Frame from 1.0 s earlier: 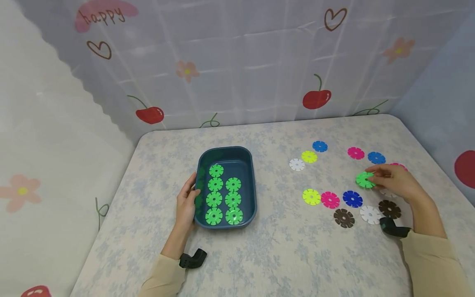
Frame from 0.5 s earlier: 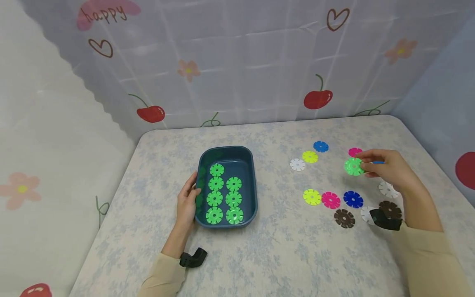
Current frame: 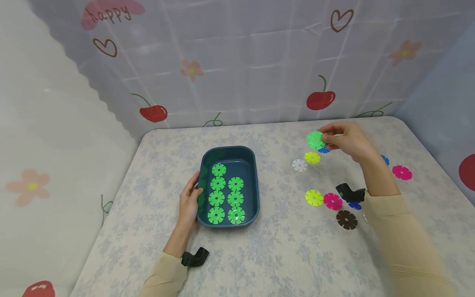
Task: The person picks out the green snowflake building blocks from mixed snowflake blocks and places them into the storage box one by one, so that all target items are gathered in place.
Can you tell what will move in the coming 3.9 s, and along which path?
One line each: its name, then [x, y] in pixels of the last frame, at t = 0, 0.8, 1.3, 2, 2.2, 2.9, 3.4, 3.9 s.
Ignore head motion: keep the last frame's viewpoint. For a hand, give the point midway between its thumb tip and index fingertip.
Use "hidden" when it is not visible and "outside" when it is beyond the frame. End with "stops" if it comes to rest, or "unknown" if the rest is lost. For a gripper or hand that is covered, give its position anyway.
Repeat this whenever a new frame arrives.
green snowflake block: [316, 140] [243, 143] [232, 158] [234, 166] [235, 167] [236, 170] stops
right hand: [322, 134] [245, 137] [231, 152] [232, 158] [232, 160] [234, 164] [235, 164] [248, 159]

